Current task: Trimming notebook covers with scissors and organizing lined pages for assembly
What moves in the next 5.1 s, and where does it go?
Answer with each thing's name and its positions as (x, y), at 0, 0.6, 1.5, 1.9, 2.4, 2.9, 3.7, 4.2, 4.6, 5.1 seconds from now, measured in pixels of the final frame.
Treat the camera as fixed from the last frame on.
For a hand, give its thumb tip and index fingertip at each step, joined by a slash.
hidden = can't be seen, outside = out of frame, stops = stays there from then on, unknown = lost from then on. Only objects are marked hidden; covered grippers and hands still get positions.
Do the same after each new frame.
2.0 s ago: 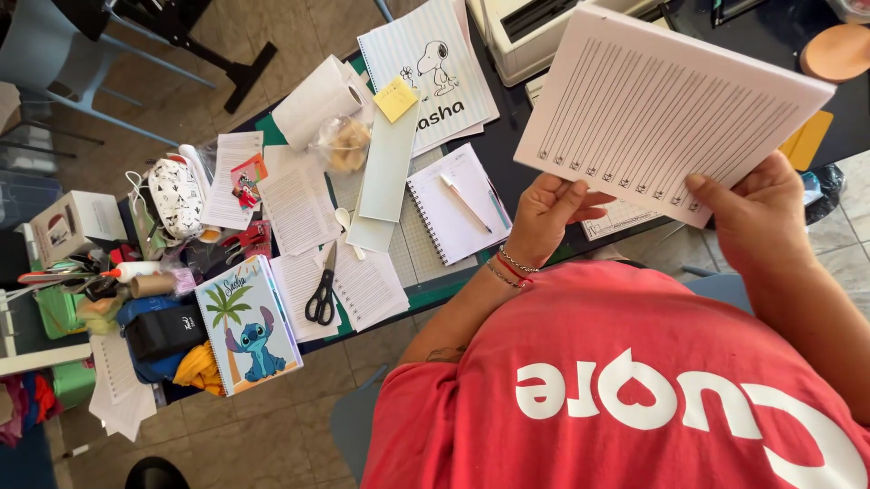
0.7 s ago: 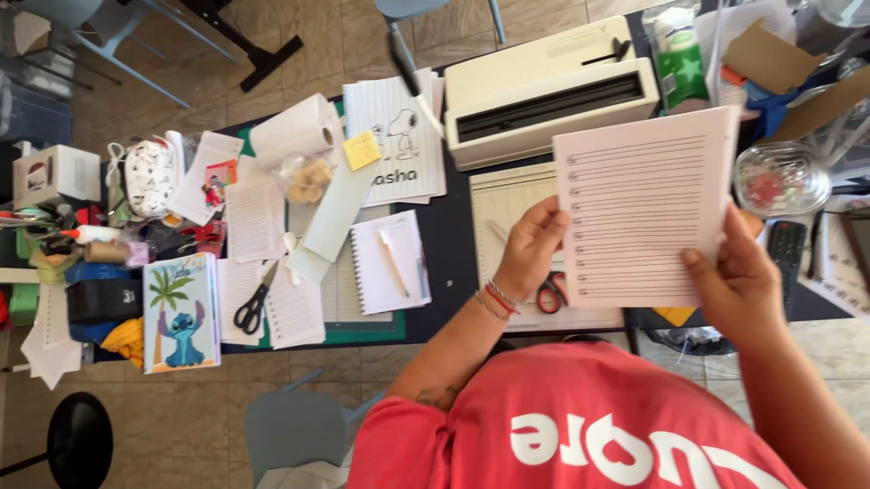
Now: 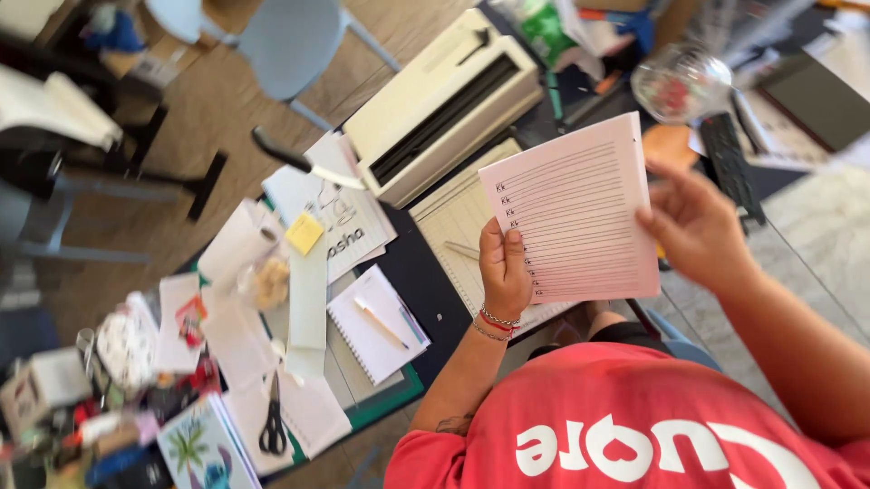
stack of lined pages: (574, 217) (660, 263) outside outside (655, 250) (387, 335) (517, 234) (525, 223) (526, 214) (524, 211)
paper cutter blade arm with black handle: (599, 254) (599, 254) (599, 254) (599, 254) (599, 254) (599, 254) (593, 236) (588, 208) stops
red and black scissors: (465, 251) (465, 251) (465, 251) (465, 251) (465, 251) (490, 262) (461, 256) stops
left hand: (512, 234)/(511, 208) (580, 258)/(589, 230) outside/(853, 189) outside (583, 316)/(550, 283) (369, 360)/(335, 354) (480, 249)/(460, 234) (489, 240)/(468, 225) (493, 232)/(472, 216) (497, 233)/(473, 218)
right hand: (644, 215)/(648, 164) (861, 240)/(845, 215) outside outside (718, 230)/(737, 161) (516, 306)/(501, 272) (649, 289)/(633, 254) (585, 232)/(587, 216) (582, 224)/(580, 212) (577, 220)/(577, 209)

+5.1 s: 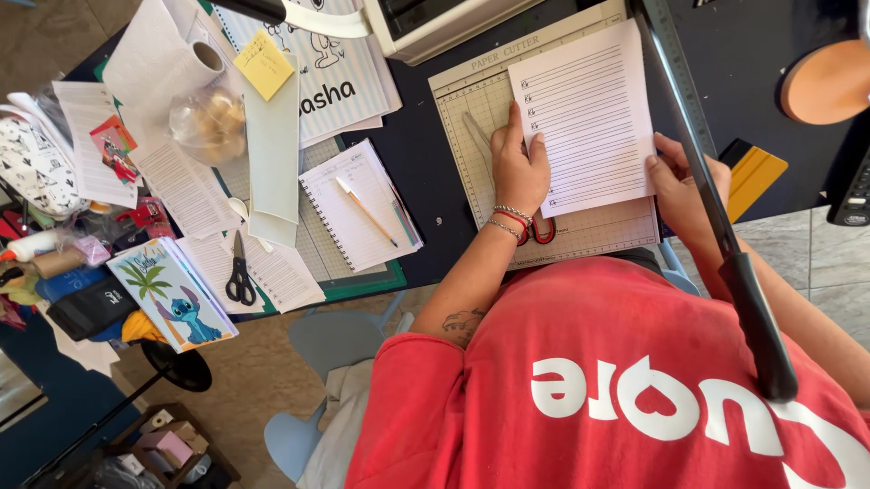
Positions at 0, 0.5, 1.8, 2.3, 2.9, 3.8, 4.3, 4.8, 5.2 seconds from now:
stack of lined pages: (585, 120) (580, 117) (586, 121) (588, 132) (590, 138) stops
left hand: (537, 137)/(510, 104) (536, 142)/(513, 104) (547, 152)/(514, 112) (538, 210)/(522, 149) (564, 219)/(537, 190) (560, 214)/(538, 189) (560, 213)/(538, 189) (553, 171)/(523, 132) (557, 157)/(522, 107)

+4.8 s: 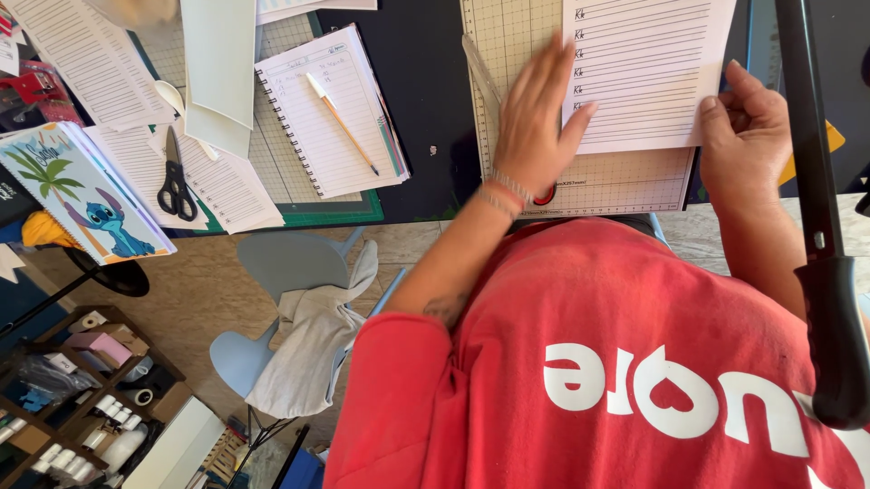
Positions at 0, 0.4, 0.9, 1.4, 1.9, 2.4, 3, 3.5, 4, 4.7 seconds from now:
stack of lined pages: (642, 68) (642, 74) (643, 68) (639, 73) (641, 76) (643, 72) (645, 71) (637, 87) (584, 142) (596, 185)
single lined sheet: hidden hidden hidden hidden hidden hidden hidden hidden (638, 42) (691, 94)
left hand: (596, 102)/(574, 42) (598, 85)/(576, 5) (562, 103)/(572, 6) (564, 102)/(569, 10) (564, 106)/(569, 14) (565, 105)/(568, 11) (566, 104)/(569, 11) (626, 56)/outside (556, 110)/(545, 101) (578, 113)/(585, 109)
right hand: (709, 100)/(731, 68) (708, 102)/(727, 71) (720, 42)/outside (712, 48)/(729, 0) (710, 53)/(725, 13) (727, 27)/(740, 8) (731, 29)/(747, 15) (688, 99)/(720, 65) (615, 204)/(616, 158) (712, 159)/(719, 144)

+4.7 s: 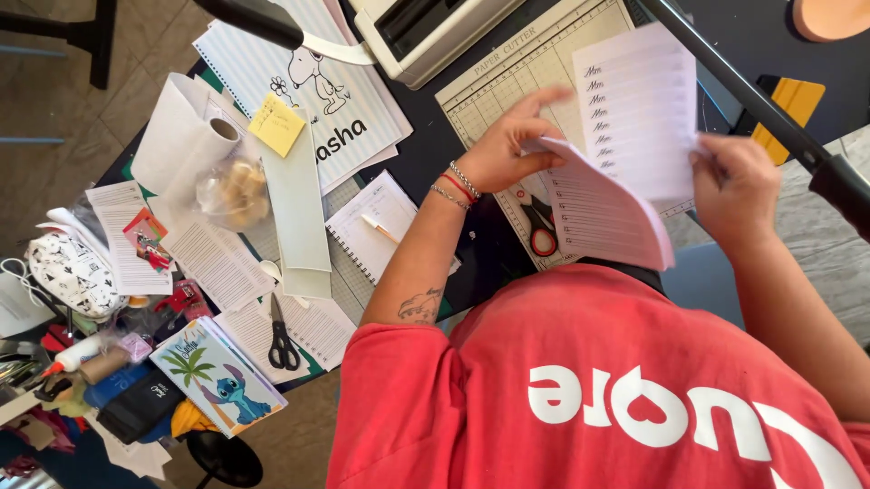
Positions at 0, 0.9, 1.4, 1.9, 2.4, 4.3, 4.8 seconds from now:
stack of lined pages: (605, 206) (615, 124) (618, 144) (630, 140) (631, 130) (604, 135) (620, 131)
single lined sheet: (639, 115) hidden hidden hidden hidden (559, 133) (539, 107)
left hand: (563, 162)/(565, 158) (552, 117)/(547, 106) (543, 118)/(550, 110) (547, 111)/(552, 111) (541, 115)/(546, 105) (547, 122)/(542, 120) (548, 126)/(545, 120)
right hand: (702, 154)/(699, 141) (673, 163)/(672, 161) (661, 159)/(674, 151) (661, 155)/(675, 151) (668, 158)/(683, 147) (724, 130)/(711, 127) (704, 101)/(677, 90)

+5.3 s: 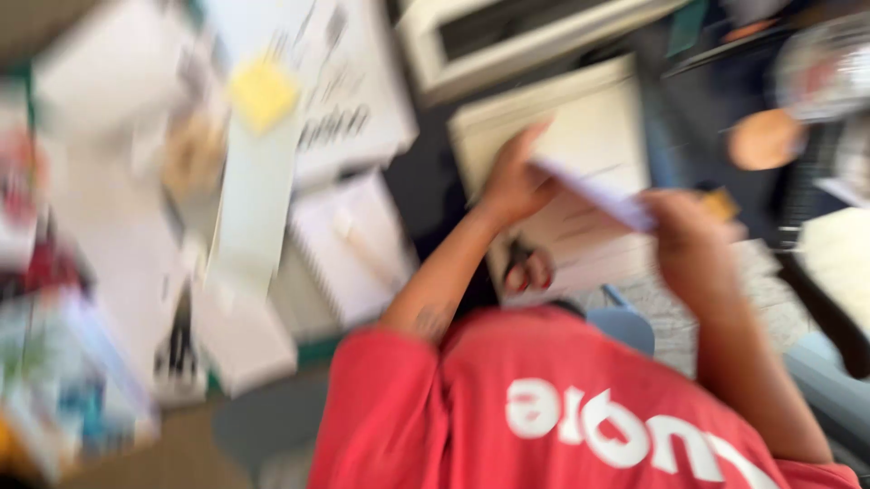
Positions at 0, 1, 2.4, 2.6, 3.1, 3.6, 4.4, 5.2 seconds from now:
stack of lined pages: (587, 204) (606, 214) (615, 191) (620, 193) (614, 194) (612, 176) (610, 171) (595, 165)
left hand: (565, 177)/(551, 122) (555, 178)/(556, 174) (544, 165)/(552, 161) (548, 164)/(554, 164) (566, 161)/(574, 152) (542, 161)/(522, 130) (548, 156)/(532, 135) (535, 140)/(521, 120)
right hand: (672, 232)/(642, 202) (640, 238)/(651, 230) (638, 221)/(642, 210) (642, 226)/(646, 212) (610, 260)/(611, 242) (605, 242)/(613, 219) (597, 237)/(599, 229) (580, 226)/(583, 228)

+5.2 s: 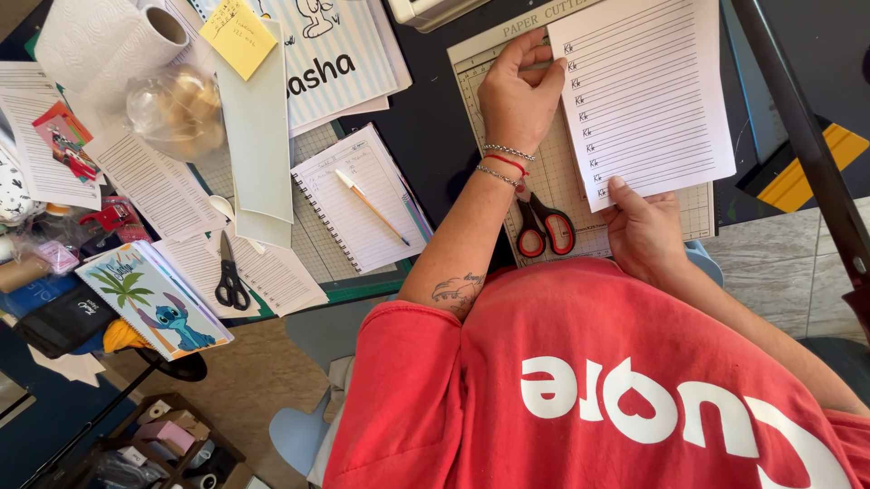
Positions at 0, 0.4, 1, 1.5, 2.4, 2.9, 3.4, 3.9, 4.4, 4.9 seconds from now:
left hand: (561, 65)/(544, 36) (561, 63)/(546, 34) (559, 61)/(550, 31) (602, 78)/(601, 32) (586, 128)/(586, 54) (582, 132)/(586, 51) (569, 144)/(581, 55) (571, 146)/(580, 52) (565, 165)/(582, 47) (561, 166)/(581, 48)
right hand: (612, 179)/(616, 182) (609, 179)/(614, 184) (610, 178)/(616, 190) (608, 176)/(621, 200) (607, 171)/(612, 167) (614, 170)/(625, 145) (675, 169)/(687, 168) (707, 153)/(713, 156) (716, 158)/(722, 141) (716, 156)/(713, 149)

